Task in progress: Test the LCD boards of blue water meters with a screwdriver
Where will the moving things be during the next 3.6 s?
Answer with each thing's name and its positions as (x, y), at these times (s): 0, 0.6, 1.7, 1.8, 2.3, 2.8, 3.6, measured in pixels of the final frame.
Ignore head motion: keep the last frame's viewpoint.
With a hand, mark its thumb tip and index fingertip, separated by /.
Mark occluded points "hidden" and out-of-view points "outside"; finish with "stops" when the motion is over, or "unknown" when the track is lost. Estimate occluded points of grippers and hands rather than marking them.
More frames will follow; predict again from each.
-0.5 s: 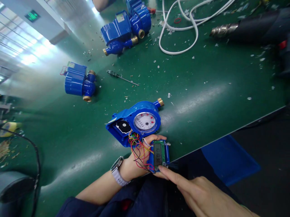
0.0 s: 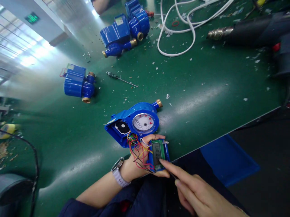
LCD board in blue tray: (158, 155) (157, 156) (155, 160) (155, 160) (155, 160) (156, 160) (155, 157)
flathead screwdriver with dark green handle: (174, 177) (181, 176) (174, 177) (172, 177) (175, 176) (172, 179) (169, 179)
left hand: (169, 183)/(160, 138) (164, 187)/(157, 136) (158, 187)/(159, 144) (158, 192)/(161, 143) (163, 192)/(161, 146) (166, 188)/(165, 147) (163, 191)/(159, 142)
right hand: (172, 180)/(157, 163) (205, 189)/(182, 177) (201, 184)/(175, 181) (207, 184)/(175, 179) (208, 185)/(175, 180) (205, 186)/(175, 183) (183, 182)/(169, 182)

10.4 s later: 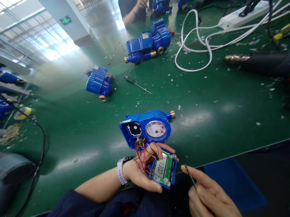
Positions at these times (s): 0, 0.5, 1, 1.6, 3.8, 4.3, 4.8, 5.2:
LCD board in blue tray: (163, 168) (162, 171) (160, 175) (155, 176) (127, 174) (124, 175) (120, 160) (128, 160)
flathead screwdriver with dark green handle: (171, 191) (171, 189) (170, 188) (164, 184) hidden hidden hidden (130, 155)
left hand: (161, 207)/(160, 160) (156, 208)/(168, 157) (156, 206)/(167, 158) (156, 214)/(168, 163) (120, 199)/(130, 156) (116, 188)/(131, 160) (113, 163)/(115, 146) (141, 176)/(121, 148)

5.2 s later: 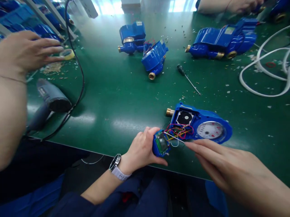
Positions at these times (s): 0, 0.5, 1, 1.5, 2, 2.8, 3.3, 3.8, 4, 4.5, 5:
LCD board in blue tray: (161, 143) (163, 144) (162, 154) (161, 154) (164, 156) stops
flathead screwdriver with dark green handle: (182, 142) (178, 139) (184, 148) (180, 148) (184, 153) (181, 156) (181, 155) stops
opened blue water meter with white dial: (199, 125) (199, 125) (199, 125) (199, 125) (199, 125) (197, 132) (199, 133) stops
left hand: (167, 163)/(160, 130) (169, 159)/(160, 129) (168, 173)/(165, 139) (166, 168)/(163, 140) (167, 171)/(166, 141) (167, 169)/(166, 146) (167, 169)/(164, 149) (168, 169)/(164, 150) (168, 169)/(164, 149) (167, 170)/(164, 149) (167, 170)/(165, 147)
right hand: (205, 152)/(186, 146) (204, 148)/(183, 143) (213, 162)/(188, 150) (210, 171)/(183, 152) (222, 184)/(187, 159) (212, 184)/(185, 162) (204, 176)/(191, 167) (203, 169)/(186, 158) (204, 166)/(183, 156) (200, 163)/(183, 159) (211, 166)/(186, 156)

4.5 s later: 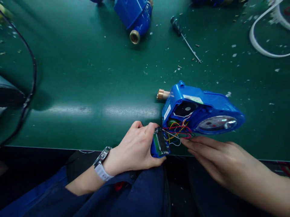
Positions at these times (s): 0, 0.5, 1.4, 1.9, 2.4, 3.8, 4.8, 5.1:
LCD board in blue tray: (160, 142) (159, 143) (163, 152) (160, 155) (166, 156) (168, 150) (175, 148) (180, 147)
flathead screwdriver with dark green handle: (179, 137) (179, 136) (179, 140) (182, 141) (200, 141) (198, 140) (250, 135) (251, 151)
opened blue water meter with white dial: (201, 112) (201, 113) (201, 119) (200, 117) (199, 115) (197, 109) stops
left hand: (163, 155)/(158, 134) (162, 156)/(160, 132) (164, 162)/(166, 139) (162, 170)/(167, 140) (169, 172)/(175, 141) (174, 162)/(173, 129) (180, 167)/(183, 126) (186, 164)/(187, 125)
right hand: (202, 147)/(181, 143) (214, 148)/(184, 139) (214, 158)/(194, 156) (222, 148)/(187, 148) (243, 145)/(204, 145) (281, 178)/(213, 151) (245, 138)/(229, 129) (219, 138)/(208, 128)

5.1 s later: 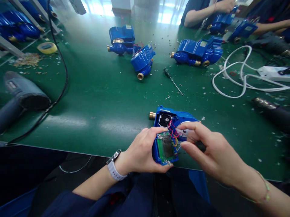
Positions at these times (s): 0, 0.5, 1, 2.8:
LCD board in blue tray: (165, 148) (167, 147) (170, 150) (157, 155)
flathead screwdriver with dark green handle: (198, 143) (184, 135) (179, 134) hidden
left hand: (170, 163)/(169, 131) (171, 159)/(169, 130) (172, 159)/(173, 134) (159, 174)/(162, 140)
right hand: (184, 136)/(180, 132) (207, 142)/(187, 138) (190, 136)/(189, 141) unknown

